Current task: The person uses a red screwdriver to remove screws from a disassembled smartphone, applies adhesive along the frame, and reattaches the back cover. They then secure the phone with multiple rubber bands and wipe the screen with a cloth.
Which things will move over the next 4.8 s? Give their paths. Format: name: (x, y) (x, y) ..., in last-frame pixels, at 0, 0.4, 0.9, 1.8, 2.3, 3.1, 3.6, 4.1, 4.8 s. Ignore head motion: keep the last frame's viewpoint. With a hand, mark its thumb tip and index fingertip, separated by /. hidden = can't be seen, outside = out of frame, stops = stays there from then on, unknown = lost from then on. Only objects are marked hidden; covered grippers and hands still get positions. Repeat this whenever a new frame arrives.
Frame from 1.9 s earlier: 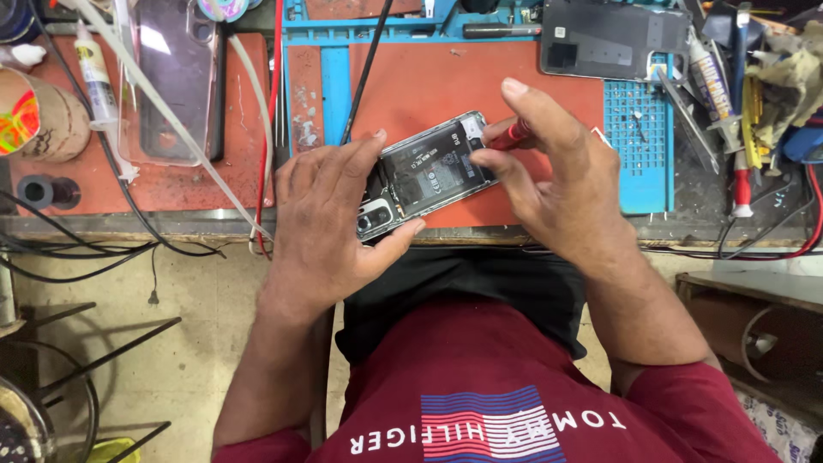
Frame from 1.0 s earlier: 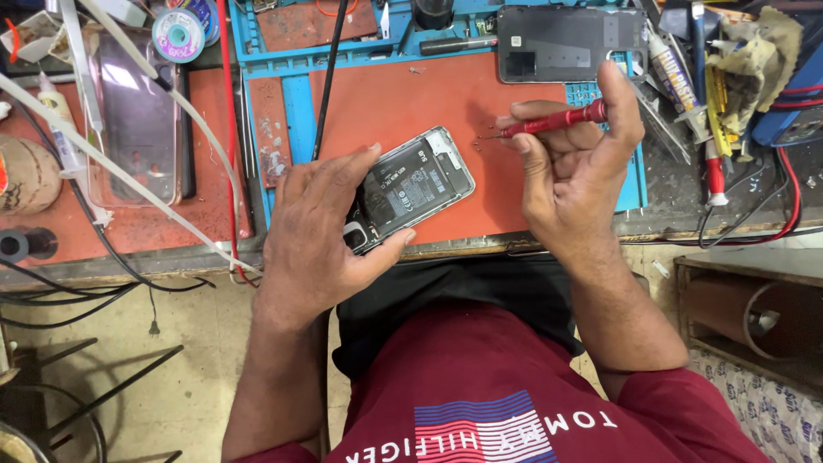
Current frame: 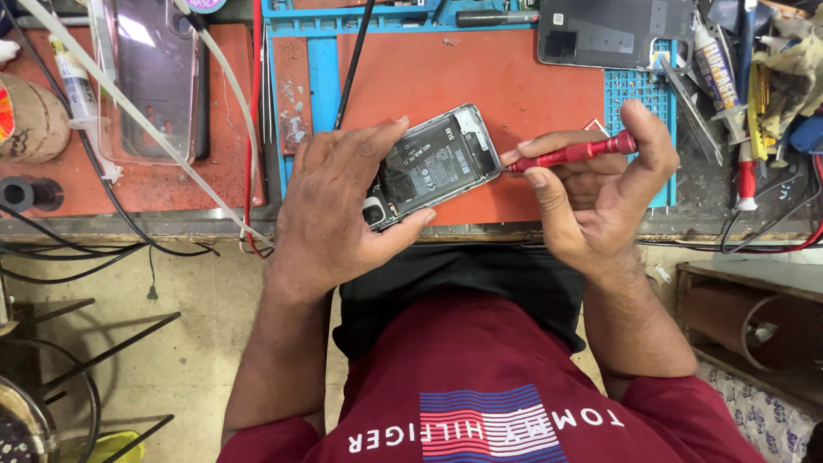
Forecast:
red screwdriver: (568, 154) (563, 157) (559, 159) (524, 158) (527, 159) (519, 152) (518, 163) (520, 167) (572, 122)
right hand: (533, 168)/(626, 104) (527, 171)/(615, 108) (522, 172)/(603, 116) (489, 174)/(538, 108) (494, 177)/(536, 116) (496, 175)/(529, 110) (494, 173)/(524, 118) (497, 181)/(538, 112) (540, 134)/(629, 78)

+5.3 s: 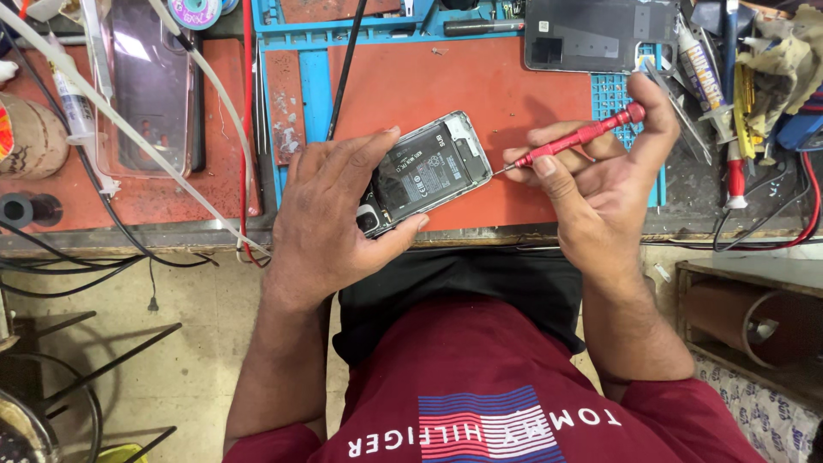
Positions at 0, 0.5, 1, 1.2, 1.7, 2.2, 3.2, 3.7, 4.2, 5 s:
red screwdriver: (574, 138) (568, 134) (570, 135) (570, 136) (569, 136) (569, 146) (519, 168) (528, 165) (518, 158) (580, 107)
right hand: (543, 155)/(634, 89) (539, 152)/(621, 89) (541, 153)/(626, 90) (541, 155)/(627, 91) (540, 155)/(625, 93) (535, 162)/(625, 102) (496, 180)/(517, 137) (508, 181)/(542, 137) (503, 169)/(532, 117) (547, 121)/(645, 62)

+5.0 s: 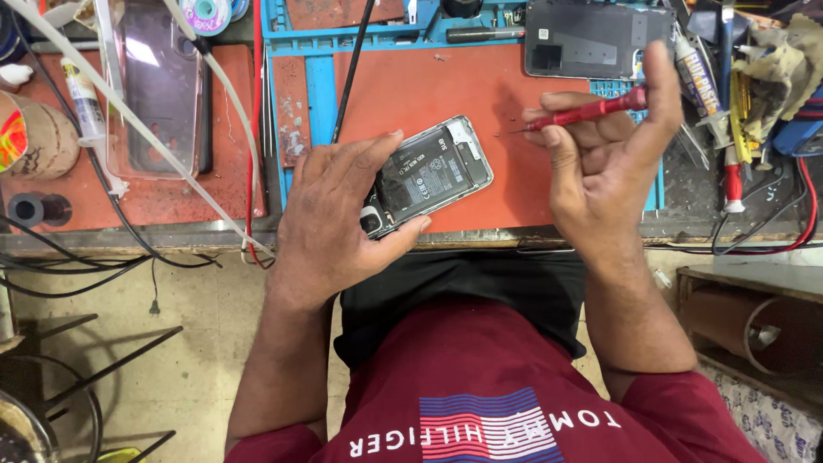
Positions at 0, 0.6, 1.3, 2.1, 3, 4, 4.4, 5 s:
red screwdriver: (581, 113) (573, 124) (518, 147) (530, 147) (507, 113) (519, 103) (517, 109) (610, 140)
smartphone with exposed battery: (422, 175) (420, 176) (420, 179) (419, 179) (414, 180) (394, 190) stops
left hand: (424, 224)/(395, 133) (421, 224)/(393, 134) (421, 228)/(393, 136) (420, 229)/(391, 139) (425, 237)/(351, 107) (255, 202)/(236, 111) (266, 199)/(238, 105) (395, 253)/(296, 145)
right hand: (549, 127)/(645, 70) (536, 132)/(628, 77) (490, 151)/(537, 120) (503, 149)/(552, 123) (482, 126)/(521, 61) (511, 123)/(544, 56) (503, 130)/(542, 71) (563, 163)/(586, 134)

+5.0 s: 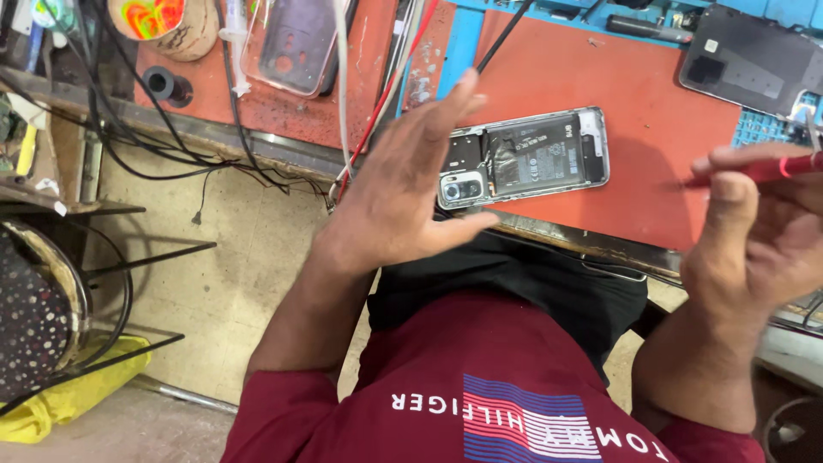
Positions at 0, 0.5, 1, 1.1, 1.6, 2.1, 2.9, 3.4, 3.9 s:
red screwdriver: (761, 171) (694, 118) outside outside (804, 134) outside stops
smartphone with exposed battery: (522, 158) (544, 146) (535, 152) (537, 148) (558, 131) (597, 151) (622, 140) (602, 130) (602, 130)
left hand: (488, 224)/(459, 84) (481, 197)/(481, 52) (492, 209)/(478, 95) (493, 209)/(472, 87) (509, 115)/(482, 5) (540, 176)/(529, 61) (575, 169)/(603, 55) (493, 275)/(474, 273) (424, 195)/(409, 208)
right hand: (691, 184)/(737, 159) (659, 122)/(676, 89) outside outside (729, 155)/(769, 140) (593, 215)/(626, 152) outside (594, 261)/(601, 257) (666, 242)/(690, 230)

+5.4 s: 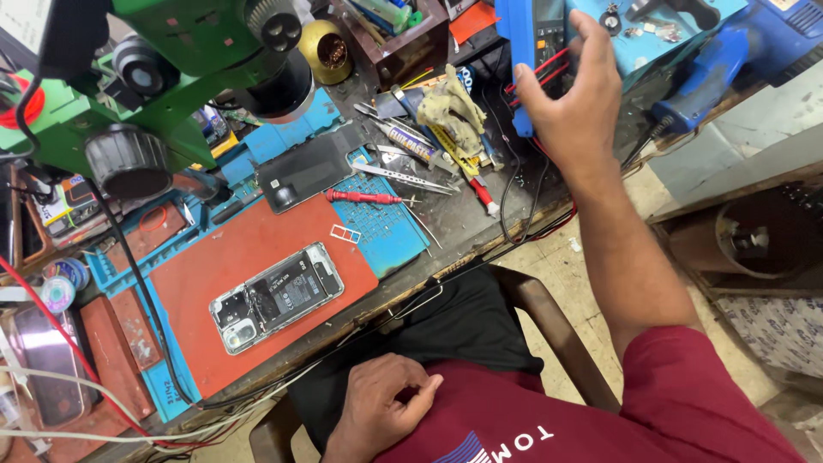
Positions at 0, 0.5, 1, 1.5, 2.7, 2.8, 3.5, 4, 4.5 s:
blue and white glue tube: hidden hidden (455, 97) (421, 320) (529, 229) (540, 233) (479, 319) (473, 323) (483, 309)
crumpled yellowish rag: (453, 113) (453, 113) (453, 113) (453, 113) (453, 113) (451, 117) (470, 261) (438, 318) (440, 286)
blue multimeter: (538, 58) (510, 107) stops
small flat black piece: hidden hidden hidden (384, 296) (388, 105) (389, 90) hidden hidden hidden
left hand: (438, 381)/(420, 387) (440, 377)/(421, 384) (437, 381)/(419, 388) (420, 368)/(404, 311) (419, 128)/(421, 102) (435, 133)/(442, 114) (448, 299)/(465, 277) (457, 311)/(455, 295) (458, 314)/(442, 267)
right hand: (521, 74)/(575, 16) (449, 86)/(445, 60) (474, 87)/(444, 77) (446, 344)/(435, 342) (536, 222)/(547, 188) (542, 216)/(549, 186) (480, 304)/(478, 285) (476, 301)/(472, 279) (499, 305)/(484, 278)

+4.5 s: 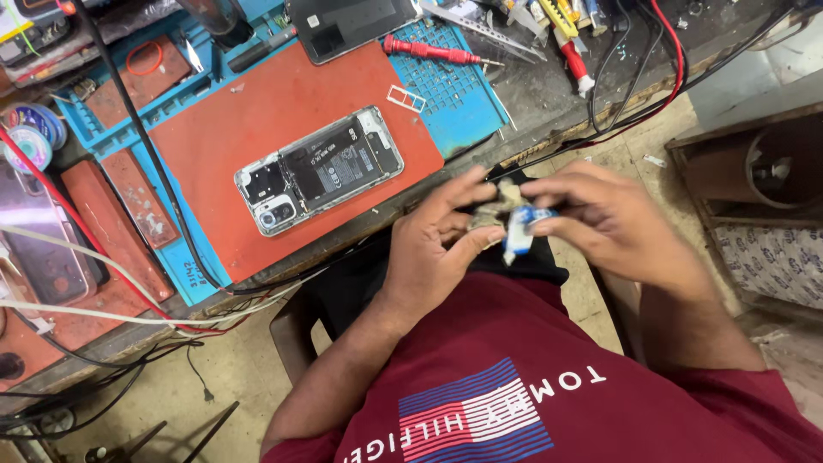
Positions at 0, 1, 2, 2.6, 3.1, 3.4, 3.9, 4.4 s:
smartphone with exposed battery: (319, 170) (319, 170) (319, 170) (319, 170) (319, 170) (319, 170) (313, 203) (323, 242)
blue and white glue tube: (521, 229) (530, 219) (531, 223) (536, 242) (671, 156) (617, 181) (430, 196) (411, 196)
crumpled yellowish rag: (494, 210) (487, 215) (477, 222) (481, 212) (527, 86) (457, 3) stops
left hand: (492, 234)/(478, 175) (476, 223)/(474, 212) (469, 231)/(473, 210) (464, 228)/(471, 209) (515, 119)/(493, 67) (393, 203)/(339, 132) (311, 258)/(210, 169) (129, 362)/(246, 199)
right hand: (541, 226)/(528, 192) (523, 230)/(532, 205) (530, 231)/(530, 212) (514, 238)/(528, 226) (663, 168)/(688, 148) (615, 175)/(622, 161) (416, 201)/(411, 177) (404, 205)/(398, 183)

